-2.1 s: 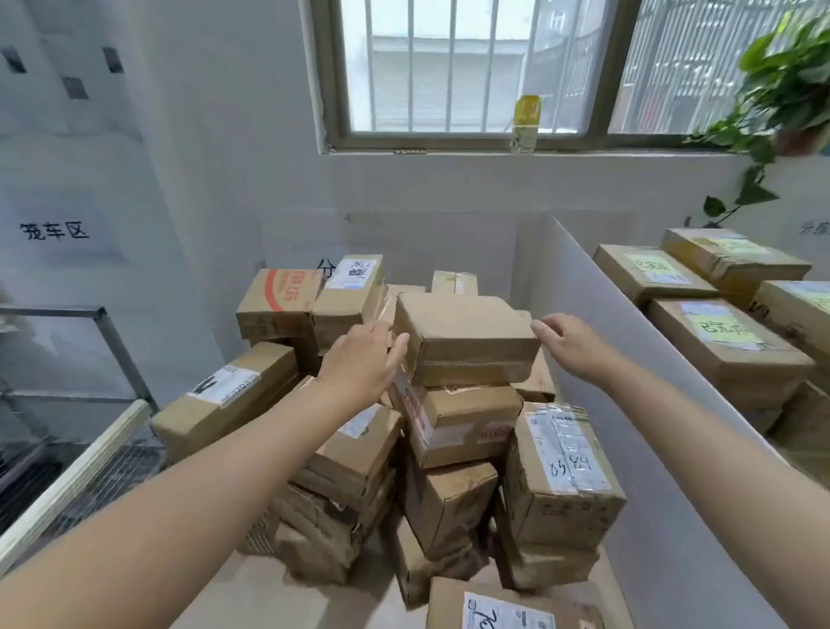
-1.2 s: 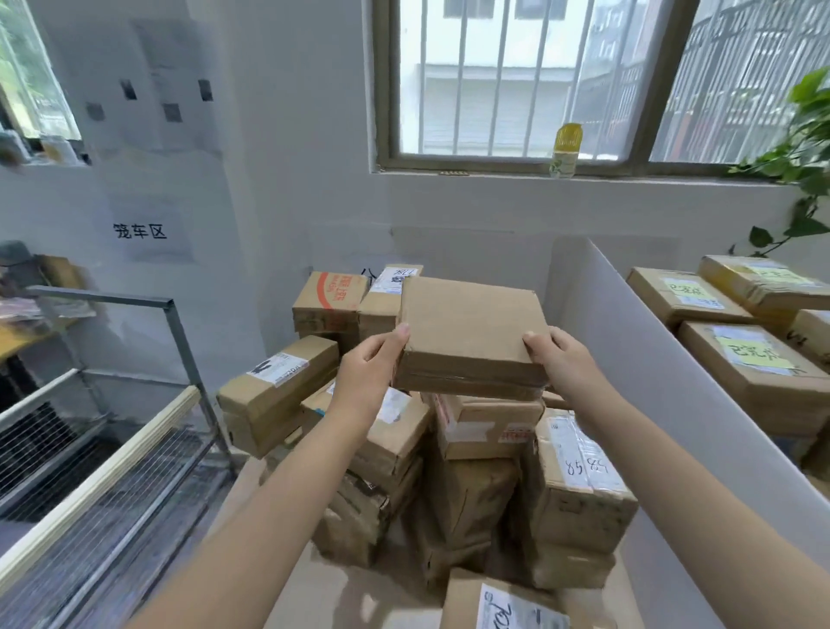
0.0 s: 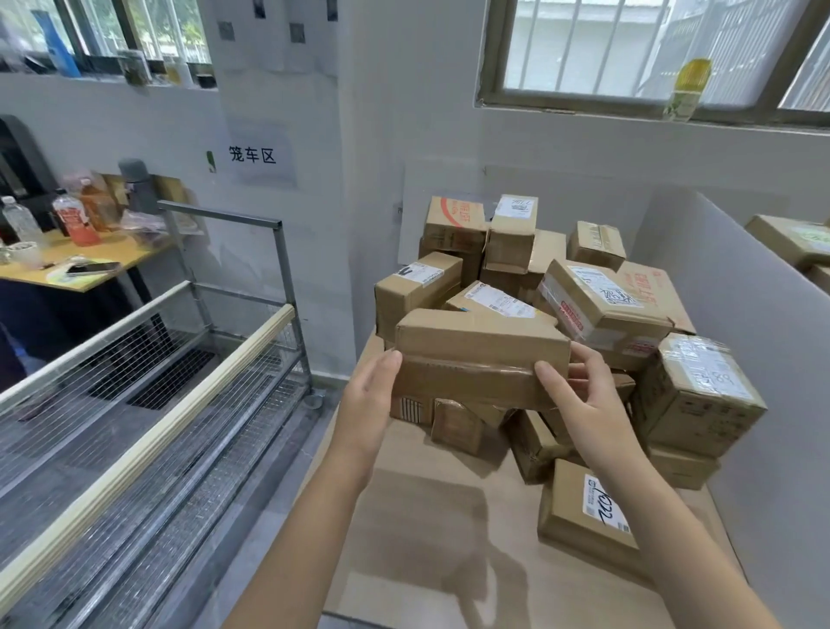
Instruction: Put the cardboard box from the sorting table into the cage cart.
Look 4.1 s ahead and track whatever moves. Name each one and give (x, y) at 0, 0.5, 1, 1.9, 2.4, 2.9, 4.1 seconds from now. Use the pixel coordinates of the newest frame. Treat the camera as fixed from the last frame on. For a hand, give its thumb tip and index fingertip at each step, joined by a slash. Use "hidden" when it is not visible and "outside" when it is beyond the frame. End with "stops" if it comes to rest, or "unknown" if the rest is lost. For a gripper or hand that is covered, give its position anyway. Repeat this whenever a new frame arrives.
cardboard box with blue-marked label: (480, 357) (474, 370) (477, 369) (510, 346) (481, 333) (496, 314) outside
left hand: (397, 350)/(416, 348) (406, 376)/(403, 349) (393, 357)/(390, 346) (437, 353)/(417, 329) (419, 342)/(419, 328) (447, 312)/(438, 294) outside
right hand: (540, 360)/(556, 338) (564, 351)/(554, 340) (558, 347)/(553, 326) (593, 336)/(576, 335) (516, 375)/(532, 344) (544, 322)/(544, 304) outside

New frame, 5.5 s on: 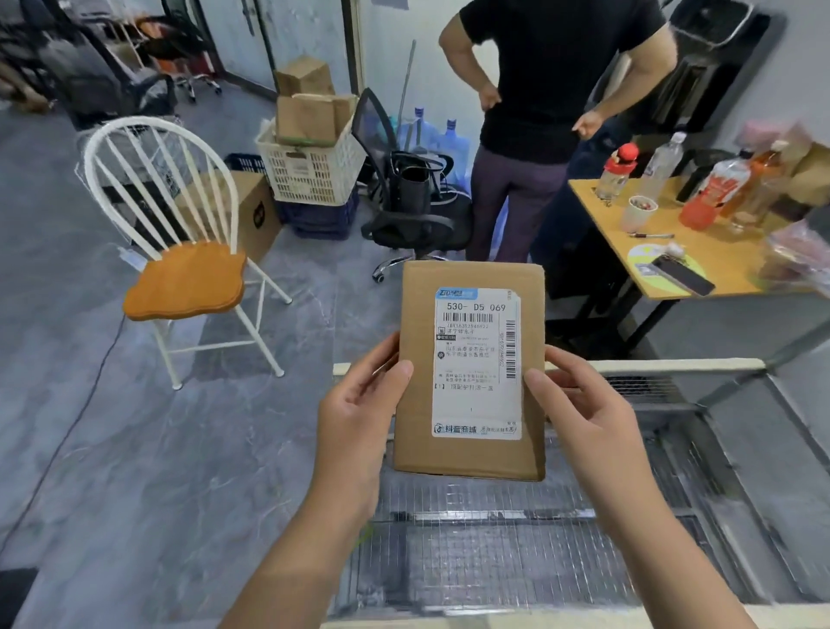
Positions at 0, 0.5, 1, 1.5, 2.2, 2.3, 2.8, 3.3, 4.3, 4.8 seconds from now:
cardboard box with blue-marked label: (471, 370) (451, 441) (423, 472) (390, 469) (384, 459) stops
left hand: (408, 367)/(401, 334) (412, 403)/(412, 386) (404, 445)/(406, 442) (381, 462)/(366, 451) (391, 457)/(382, 446) (401, 456)/(393, 449) (429, 398)/(429, 379) (570, 437)/(580, 405) unknown
right hand: (532, 373)/(532, 347) (472, 419)/(473, 405) (437, 449)/(434, 439) (406, 455)/(403, 445) (407, 456)/(416, 444) (414, 453)/(419, 443) (454, 435)/(464, 418) (608, 480)/(641, 440) unknown

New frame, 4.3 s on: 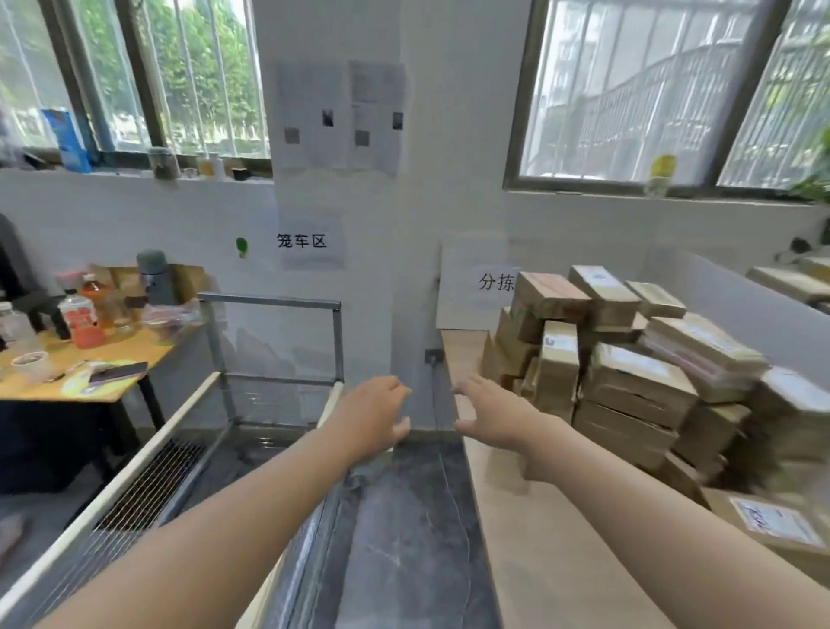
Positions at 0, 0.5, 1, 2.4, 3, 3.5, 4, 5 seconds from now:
cardboard box with handwritten label: (700, 354) (700, 354) (700, 354) (711, 358) (707, 342) (723, 296) (605, 378) outside
left hand: (411, 412)/(411, 380) (626, 413)/(619, 379) (799, 410)/(779, 377) (719, 341)/(706, 349) (726, 329)/(721, 336) (746, 295)/(732, 292) (662, 425)/(641, 414) outside
right hand: (451, 420)/(452, 385) (662, 441)/(659, 403) outside (747, 342)/(735, 332) (744, 324)/(730, 331) (778, 278)/(764, 280) (669, 348)/(641, 339) outside

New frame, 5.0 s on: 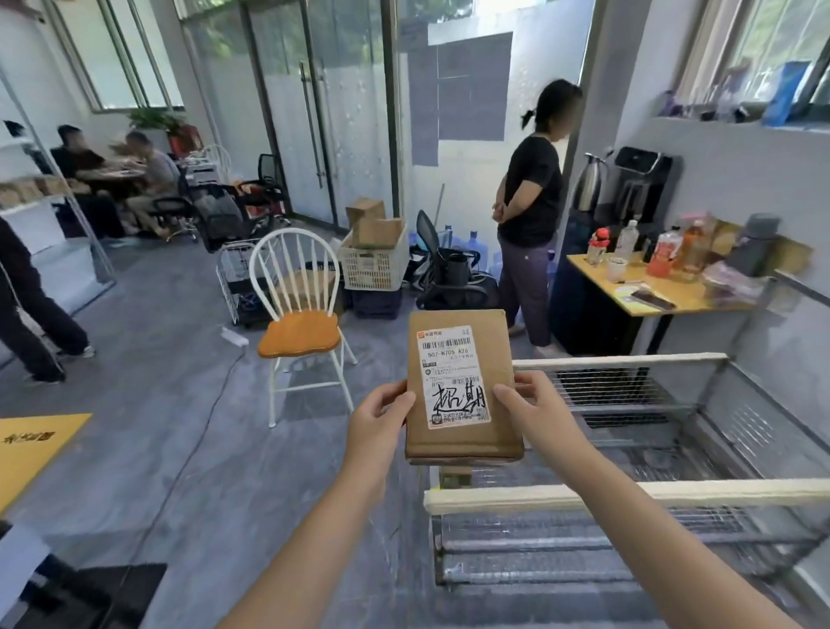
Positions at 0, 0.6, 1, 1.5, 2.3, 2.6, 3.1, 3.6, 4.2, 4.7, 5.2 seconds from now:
cardboard box with handwritten label: (462, 385) (487, 339) (485, 329) (495, 373) (484, 498) (471, 503) (461, 511) (458, 511) (454, 510) (454, 510) hidden
left hand: (410, 395)/(413, 386) (450, 339)/(449, 332) (456, 329)/(454, 325) (474, 364)/(472, 361) (465, 478)/(465, 481) (457, 485)/(457, 483) (459, 497)/(442, 488) (458, 499)/(440, 488) (473, 463)/(476, 465) (471, 325)/(465, 328) (534, 273)/(538, 261)
right hand: (497, 381)/(505, 375) (513, 331)/(517, 330) (503, 317)/(507, 318) (509, 359)/(514, 357) (493, 481)/(498, 474) (486, 489)/(485, 481) (478, 495)/(478, 500) (474, 492)/(477, 492) (480, 462)/(482, 460) (507, 339)/(515, 326) (566, 283)/(579, 265)

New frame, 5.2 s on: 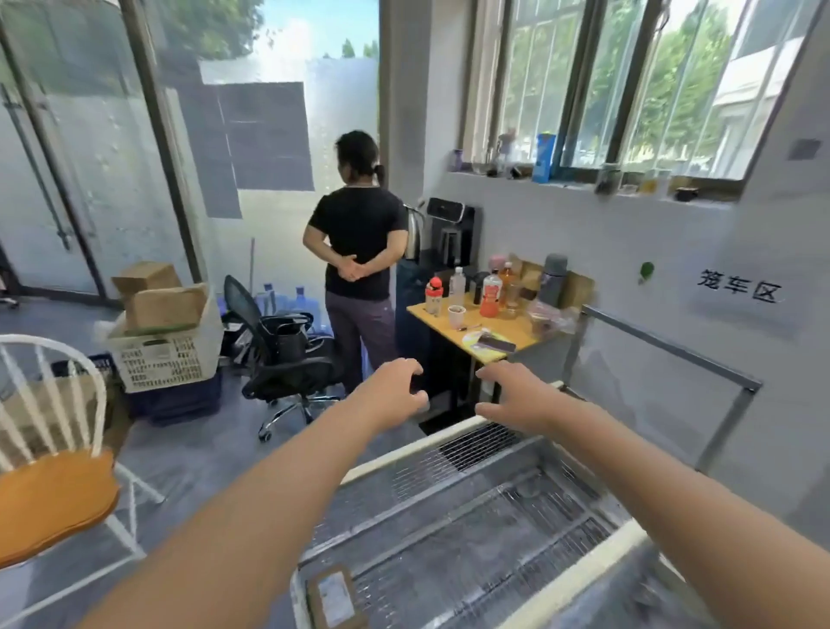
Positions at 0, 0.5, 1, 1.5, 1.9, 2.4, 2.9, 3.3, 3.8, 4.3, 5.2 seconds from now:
left hand: (425, 391)/(421, 366) (620, 486)/(619, 441) outside unknown
right hand: (473, 403)/(476, 368) (700, 525)/(706, 466) outside unknown

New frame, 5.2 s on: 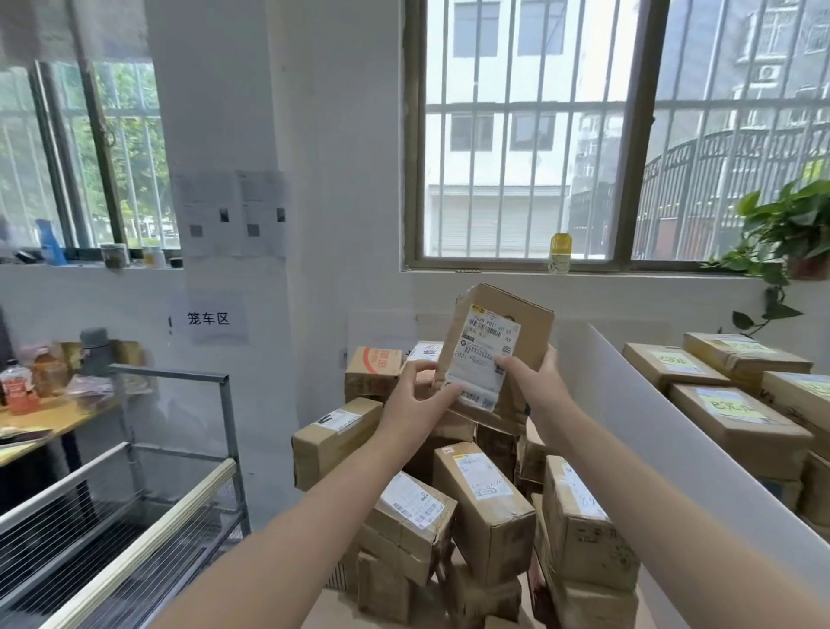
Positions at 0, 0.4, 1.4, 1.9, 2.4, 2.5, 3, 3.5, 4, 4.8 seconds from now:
cardboard box with yellow-marked label: (493, 355) (416, 405) outside outside outside outside outside outside outside outside
left hand: (464, 384)/(442, 367) (379, 414)/(370, 403) outside outside outside outside outside outside outside outside
right hand: (493, 356)/(529, 341) (422, 407)/(447, 382) outside outside outside outside outside outside outside outside

